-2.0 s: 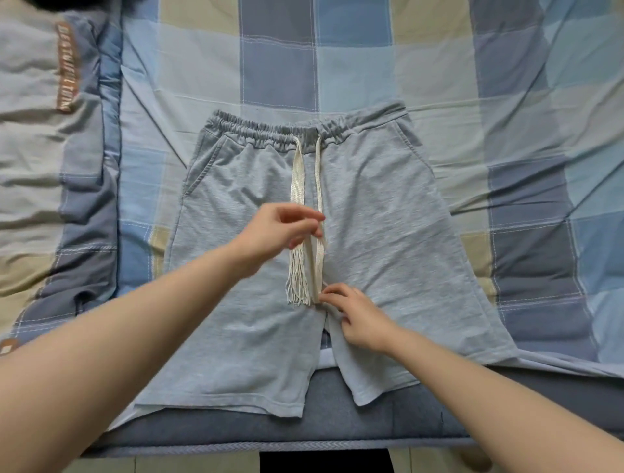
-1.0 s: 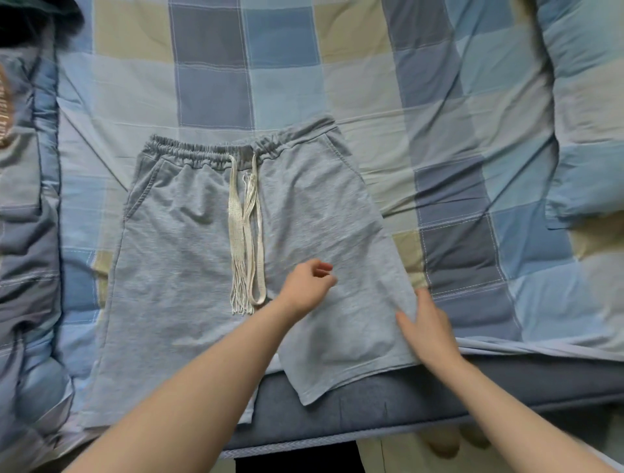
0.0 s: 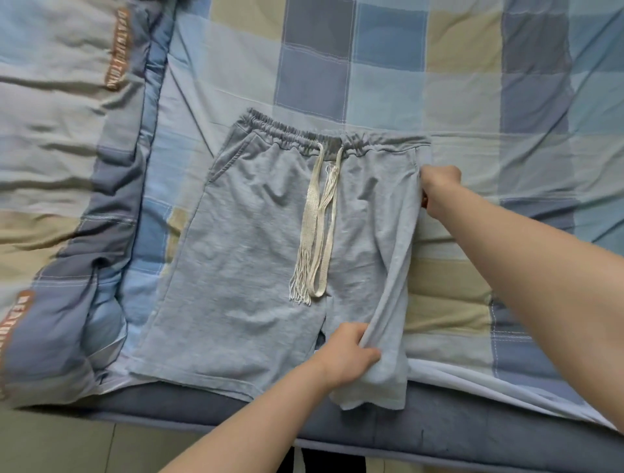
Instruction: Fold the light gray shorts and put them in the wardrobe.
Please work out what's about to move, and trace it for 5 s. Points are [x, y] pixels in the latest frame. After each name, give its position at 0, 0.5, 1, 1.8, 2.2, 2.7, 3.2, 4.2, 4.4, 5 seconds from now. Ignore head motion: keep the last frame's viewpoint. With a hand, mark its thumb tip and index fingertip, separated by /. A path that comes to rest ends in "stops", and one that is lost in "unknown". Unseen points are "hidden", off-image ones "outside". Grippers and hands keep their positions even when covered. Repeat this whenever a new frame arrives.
light gray shorts: [293, 263] [244, 268] [221, 258] [246, 250] [241, 254] [247, 266] [245, 265] [236, 259] [237, 255] [253, 216]
left hand: [377, 350]/[383, 347] [201, 344]/[198, 356] [132, 344]/[126, 360] [173, 311]/[165, 303] [164, 336]/[160, 328] [129, 392]/[125, 370] [293, 384]/[294, 339] [147, 323]/[191, 324] [158, 313]/[196, 315] [179, 257]/[174, 260]
right hand: [418, 173]/[419, 173] [265, 120]/[263, 131] [216, 119]/[226, 134] [296, 289]/[294, 297] [280, 332]/[287, 325] [318, 420]/[316, 424] [305, 332]/[315, 325] [267, 347]/[253, 337] [265, 348]/[250, 332] [295, 270]/[288, 283]

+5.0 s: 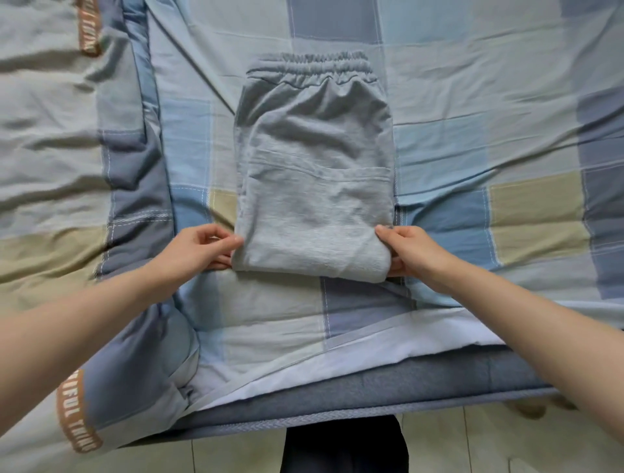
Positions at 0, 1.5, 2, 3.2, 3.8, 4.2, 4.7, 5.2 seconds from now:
light gray shorts: [315, 176] [317, 161] [311, 173] hidden hidden hidden hidden hidden
left hand: [241, 242]/[235, 246] [248, 176]/[246, 186] [225, 174]/[228, 180] unknown
right hand: [375, 228]/[369, 244] [394, 161]/[379, 184] [389, 167]/[384, 179] unknown

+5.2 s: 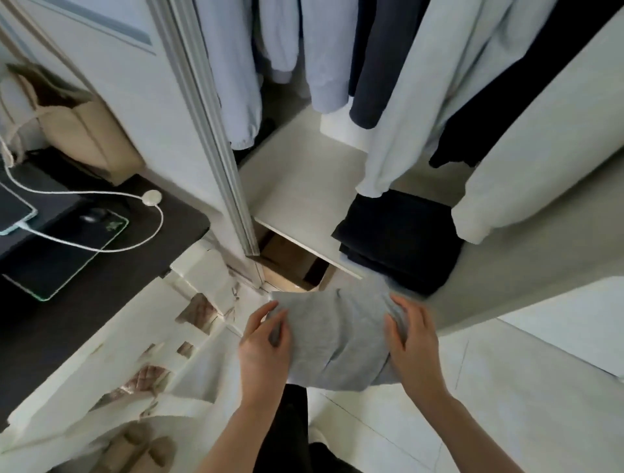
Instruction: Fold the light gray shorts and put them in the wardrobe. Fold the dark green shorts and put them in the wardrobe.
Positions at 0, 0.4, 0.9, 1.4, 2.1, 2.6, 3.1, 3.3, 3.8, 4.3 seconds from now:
light gray shorts: [339, 336] [382, 242] [404, 226] [412, 223] [406, 229] [405, 236] [405, 236] [405, 236] hidden hidden
left hand: [283, 322]/[288, 311] [343, 211]/[346, 200] [343, 231]/[361, 201] [364, 215]/[391, 208] [350, 240]/[370, 227] [341, 283]/[348, 275] outside/[296, 462] outside unknown
right hand: [386, 316]/[393, 299] [436, 239]/[443, 234] [435, 265]/[449, 234] [433, 258]/[432, 224] [420, 278]/[422, 249] [382, 298]/[378, 279] [350, 446]/[331, 424] outside outside unknown

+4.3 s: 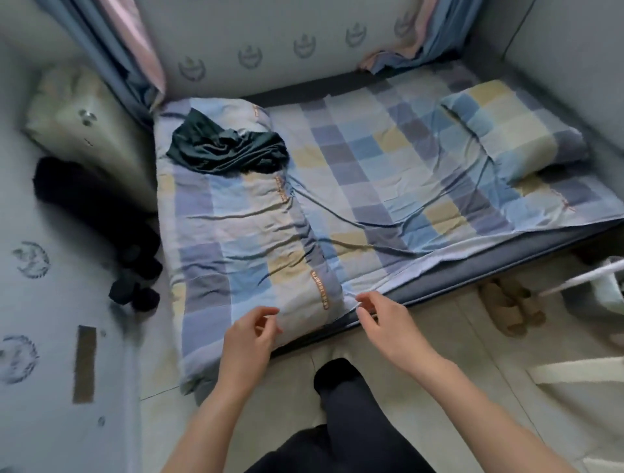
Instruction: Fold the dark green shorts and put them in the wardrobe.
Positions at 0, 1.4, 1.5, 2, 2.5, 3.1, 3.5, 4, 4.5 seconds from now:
dark green shorts: [226, 148] [226, 148] [226, 148] [228, 152] [246, 184] [268, 234] [282, 247] [368, 220] [521, 225]
left hand: [272, 319]/[283, 316] [267, 173]/[262, 166] [263, 172]/[259, 158] [265, 176]/[263, 174] [260, 216]/[256, 213] [273, 265]/[267, 265] [272, 230]/[267, 249] [278, 225]/[309, 187] [398, 206]/[410, 216]
right hand: [357, 307]/[354, 298] [294, 168]/[295, 169] [289, 171]/[290, 169] [275, 166]/[271, 156] [277, 193]/[280, 188] [323, 247]/[319, 245] [321, 236]/[314, 222] [446, 188]/[445, 186] [599, 163]/[606, 160]

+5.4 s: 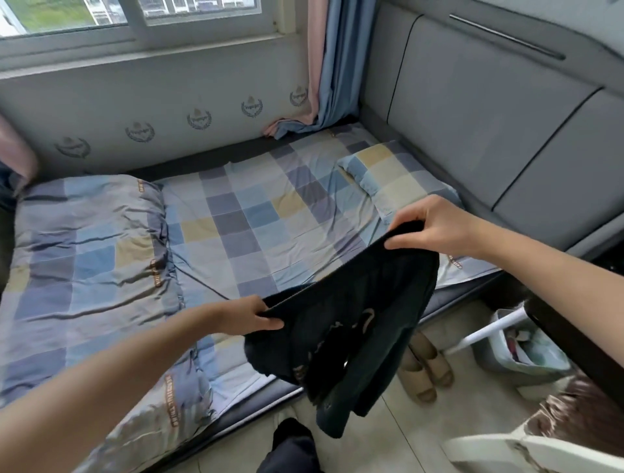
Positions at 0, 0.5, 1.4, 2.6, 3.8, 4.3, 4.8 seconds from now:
dark green shorts: [351, 327] [272, 230] [292, 210] [283, 281] [276, 286] [277, 274] [274, 282]
left hand: [283, 322]/[266, 333] [202, 198]/[191, 192] [230, 207]/[219, 211] [222, 273]/[223, 273] [287, 309]/[286, 294] [336, 277]/[336, 281] [325, 289]/[327, 292]
right hand: [384, 242]/[386, 242] [356, 190]/[373, 177] [350, 169]/[352, 165] [308, 229]/[309, 234] [339, 275]/[342, 273] [337, 291]/[335, 290] [305, 244]/[311, 248]

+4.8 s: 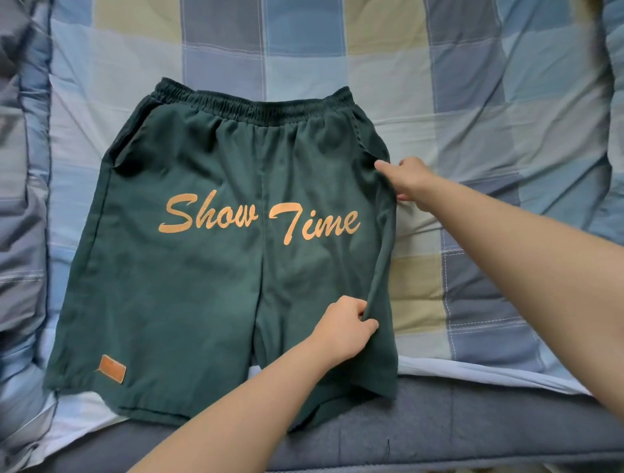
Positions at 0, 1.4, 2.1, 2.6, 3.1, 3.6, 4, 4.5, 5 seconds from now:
dark green shorts: [249, 249] [159, 265] [155, 256] [166, 256] [192, 261] [190, 275] [193, 263] [175, 276] [182, 264]
left hand: [370, 321]/[372, 333] [43, 371]/[56, 353] [53, 348]/[47, 345] [61, 347]/[68, 349] [117, 385]/[126, 377] [146, 349]/[143, 305] [236, 343]/[247, 270] [272, 372]/[264, 342] [180, 357]/[191, 353]
right hand: [375, 163]/[385, 179] [93, 135]/[98, 140] [229, 331]/[222, 312] [239, 322]/[227, 324] [287, 334]/[269, 352] [321, 308]/[317, 317] [306, 312]/[308, 318] [256, 330]/[253, 332] [264, 349]/[239, 340]

